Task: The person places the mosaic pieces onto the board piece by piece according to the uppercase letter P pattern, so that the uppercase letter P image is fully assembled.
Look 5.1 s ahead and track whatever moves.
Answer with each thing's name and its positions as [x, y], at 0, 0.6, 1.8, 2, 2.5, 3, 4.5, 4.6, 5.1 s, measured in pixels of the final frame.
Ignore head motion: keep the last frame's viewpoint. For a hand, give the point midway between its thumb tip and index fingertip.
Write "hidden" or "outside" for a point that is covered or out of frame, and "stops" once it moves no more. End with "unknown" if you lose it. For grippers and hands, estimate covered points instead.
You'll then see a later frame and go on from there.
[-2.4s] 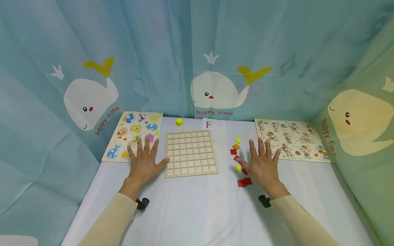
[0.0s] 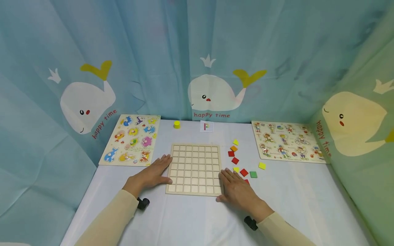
yellow square tile: [236, 169] [236, 169] [236, 169] [236, 169] [235, 170] [237, 166] [204, 151] stops
right hand: [226, 186] [226, 187] [244, 170] [243, 171] [243, 171] [244, 166] [213, 151] stops

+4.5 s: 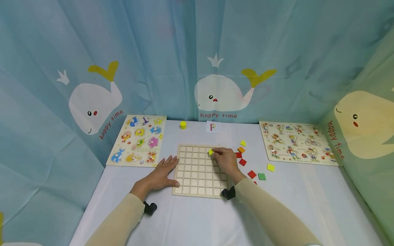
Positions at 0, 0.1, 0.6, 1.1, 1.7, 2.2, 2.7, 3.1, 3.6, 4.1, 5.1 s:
right hand: [220, 152] [219, 153] [218, 153] [217, 155] [217, 157] [216, 157] [221, 154] [241, 147] [250, 150] [253, 151] [253, 147]

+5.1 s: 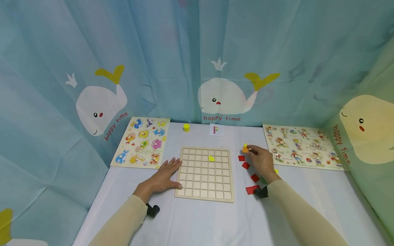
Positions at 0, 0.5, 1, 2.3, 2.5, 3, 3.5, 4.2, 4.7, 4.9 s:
orange square tile: [245, 150] [234, 147] [222, 148] [205, 156] stops
right hand: [256, 150] [244, 148] [232, 148] [214, 157] [214, 158] [213, 158] [213, 158] [225, 153] [247, 155] [248, 157]

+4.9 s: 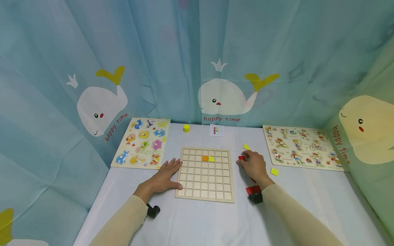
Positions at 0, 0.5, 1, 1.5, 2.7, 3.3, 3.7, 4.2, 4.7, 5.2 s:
red square tile: [241, 158] [238, 159] [237, 158] [237, 155] [212, 150] [202, 152] [200, 155] stops
right hand: [248, 157] [247, 158] [247, 159] [247, 154] [222, 149] [211, 153] [208, 155] stops

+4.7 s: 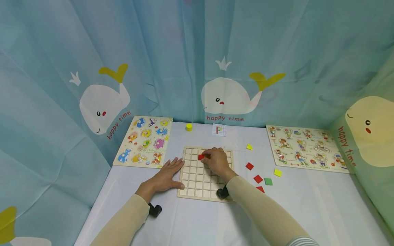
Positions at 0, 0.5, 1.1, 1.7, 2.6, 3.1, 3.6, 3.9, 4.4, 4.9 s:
red square tile: [249, 166] [249, 166] [249, 166] [249, 166] [249, 166] [250, 166] [251, 163] [250, 162] [242, 159] [228, 156]
right hand: [209, 157] [209, 157] [213, 154] [235, 156] [258, 166] [259, 167] [260, 164] [260, 162] [251, 158] [237, 156]

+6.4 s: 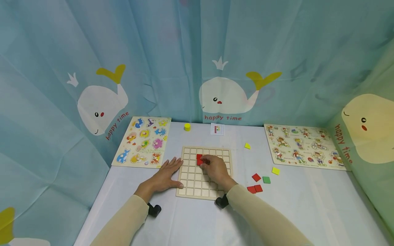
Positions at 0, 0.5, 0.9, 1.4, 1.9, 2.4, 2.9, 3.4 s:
right hand: [208, 163] [207, 163] [207, 163] [208, 162] [212, 159] [226, 160] [255, 167] [263, 175]

